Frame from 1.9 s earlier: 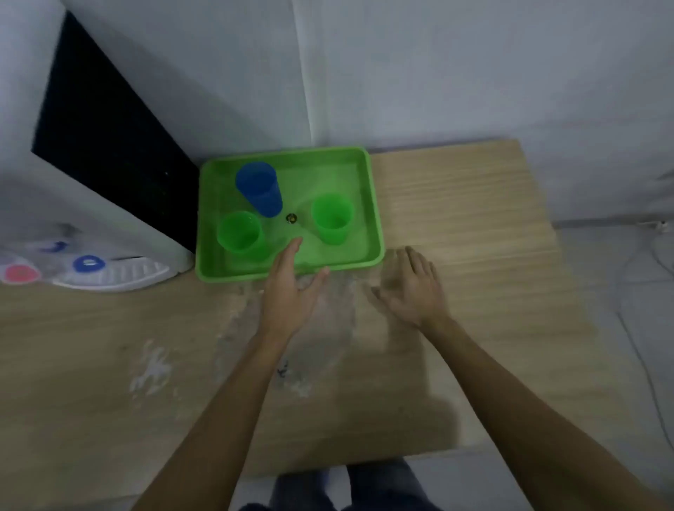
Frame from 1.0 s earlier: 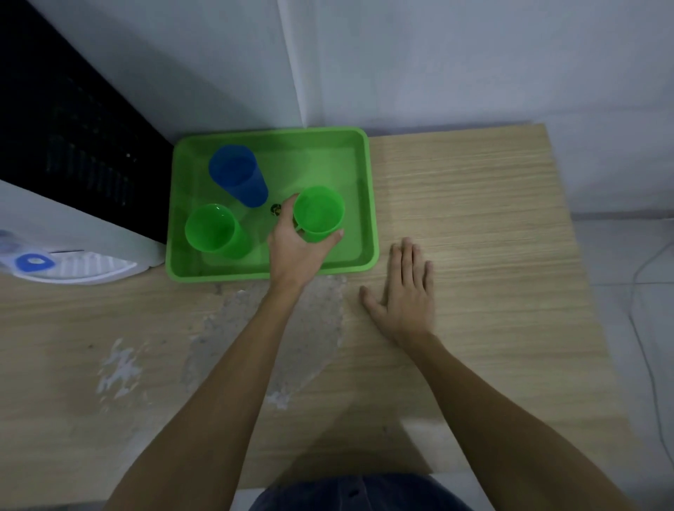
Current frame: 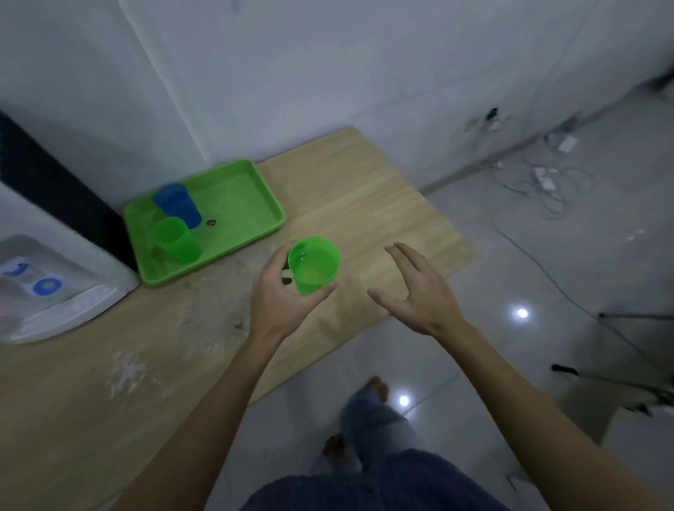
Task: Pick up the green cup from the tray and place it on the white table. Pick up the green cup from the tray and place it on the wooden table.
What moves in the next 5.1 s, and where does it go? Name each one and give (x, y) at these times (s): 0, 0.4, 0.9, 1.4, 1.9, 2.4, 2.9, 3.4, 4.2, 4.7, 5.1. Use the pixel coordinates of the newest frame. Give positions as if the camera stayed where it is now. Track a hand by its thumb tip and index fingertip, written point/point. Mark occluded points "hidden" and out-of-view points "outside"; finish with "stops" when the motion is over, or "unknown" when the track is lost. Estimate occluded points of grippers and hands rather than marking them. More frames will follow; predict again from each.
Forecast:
green plastic cup: (313, 264) (484, 300) outside outside outside outside outside stops
left hand: (334, 283)/(302, 244) (503, 330)/(482, 273) outside outside outside outside outside outside (624, 376)/(583, 316) (306, 386)/(277, 347) (227, 370)/(202, 355)
right hand: (370, 288)/(388, 247) (547, 348)/(581, 309) outside outside outside outside outside outside outside (395, 350)/(412, 293) (271, 312)/(287, 269)

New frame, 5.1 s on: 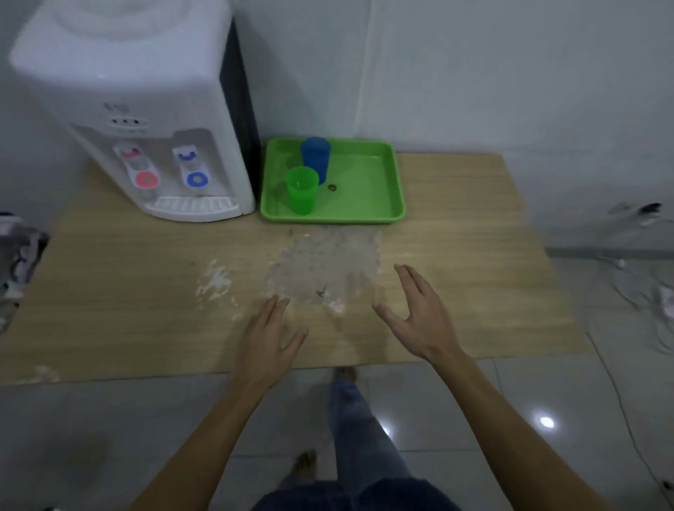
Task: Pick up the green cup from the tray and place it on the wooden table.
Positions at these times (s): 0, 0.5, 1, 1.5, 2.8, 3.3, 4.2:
green plastic cup: (302, 189) (302, 189) (303, 187) (321, 180) outside outside outside
left hand: (303, 328)/(284, 301) (297, 263)/(270, 246) (298, 263)/(270, 240) (300, 263)/(272, 241) (654, 342)/(629, 292) outside outside
right hand: (376, 300)/(400, 266) (321, 220)/(336, 195) (293, 204)/(308, 179) (308, 195)/(323, 171) outside outside outside

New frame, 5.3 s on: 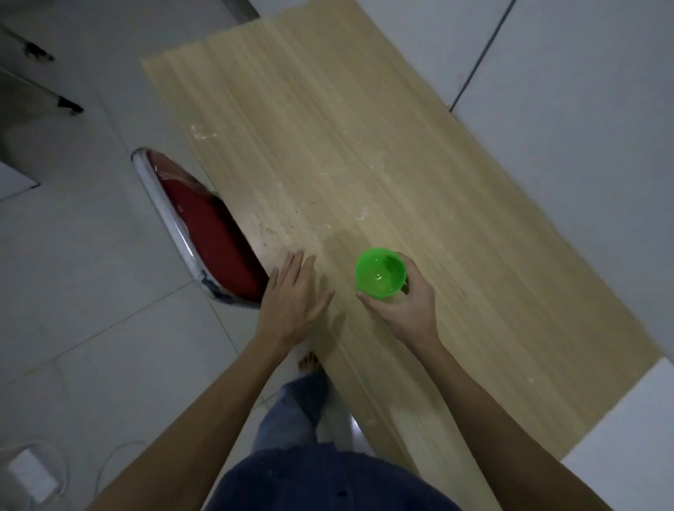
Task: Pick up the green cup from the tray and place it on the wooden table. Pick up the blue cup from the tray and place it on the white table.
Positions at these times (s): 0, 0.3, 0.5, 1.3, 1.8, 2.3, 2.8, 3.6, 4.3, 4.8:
green plastic cup: (380, 274) (354, 208) (349, 191) (346, 185) stops
left hand: (330, 288)/(308, 258) (322, 234)/(297, 204) (321, 233)/(296, 203) (319, 237)/(295, 207) (304, 342)/(261, 294) outside outside unknown
right hand: (357, 293)/(384, 257) (332, 219)/(358, 194) (328, 202)/(354, 178) (335, 221)/(370, 185) (349, 329)/(377, 265) outside outside unknown

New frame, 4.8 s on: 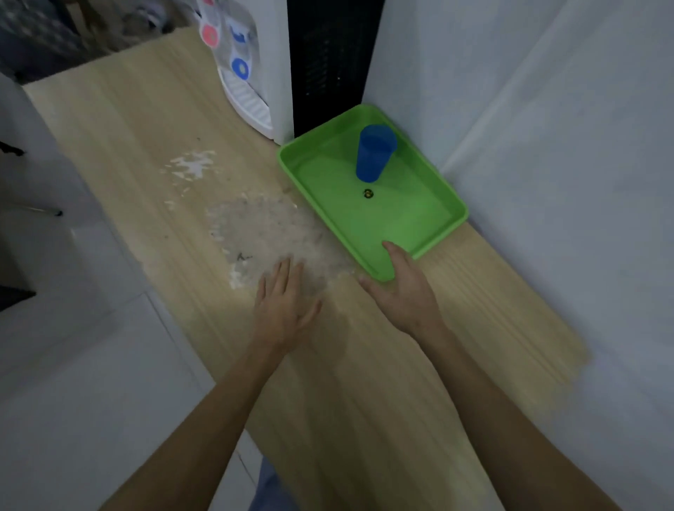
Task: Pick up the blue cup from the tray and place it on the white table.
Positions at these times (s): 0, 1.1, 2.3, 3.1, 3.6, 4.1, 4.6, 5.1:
blue plastic cup: (375, 151) (377, 156) outside hidden hidden hidden hidden hidden
left hand: (319, 296)/(296, 263) (319, 246)/(295, 213) outside outside unknown
right hand: (360, 275)/(387, 240) (354, 168)/(385, 152) outside unknown

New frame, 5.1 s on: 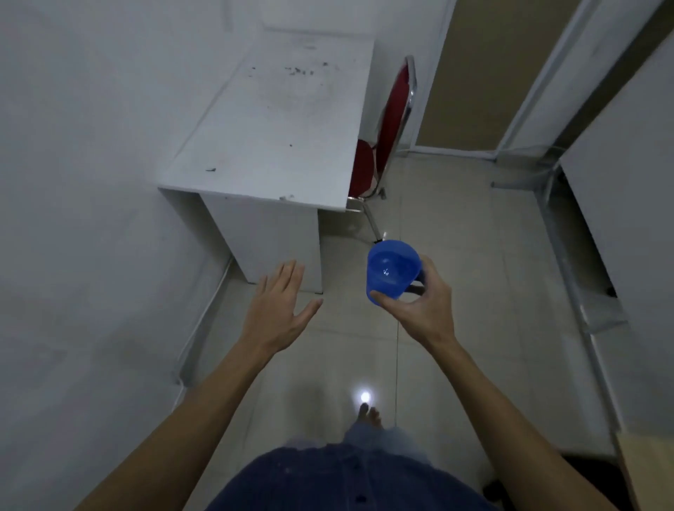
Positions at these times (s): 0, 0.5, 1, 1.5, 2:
blue plastic cup: (392, 271) (361, 132) (338, 96) (322, 86) (321, 91)
left hand: (317, 297)/(297, 263) (310, 165)/(294, 158) (310, 127)/(297, 125) stops
right hand: (373, 291)/(399, 254) (349, 146)/(364, 125) (330, 105)/(339, 92) (317, 95)/(323, 82) (318, 100)/(322, 88)

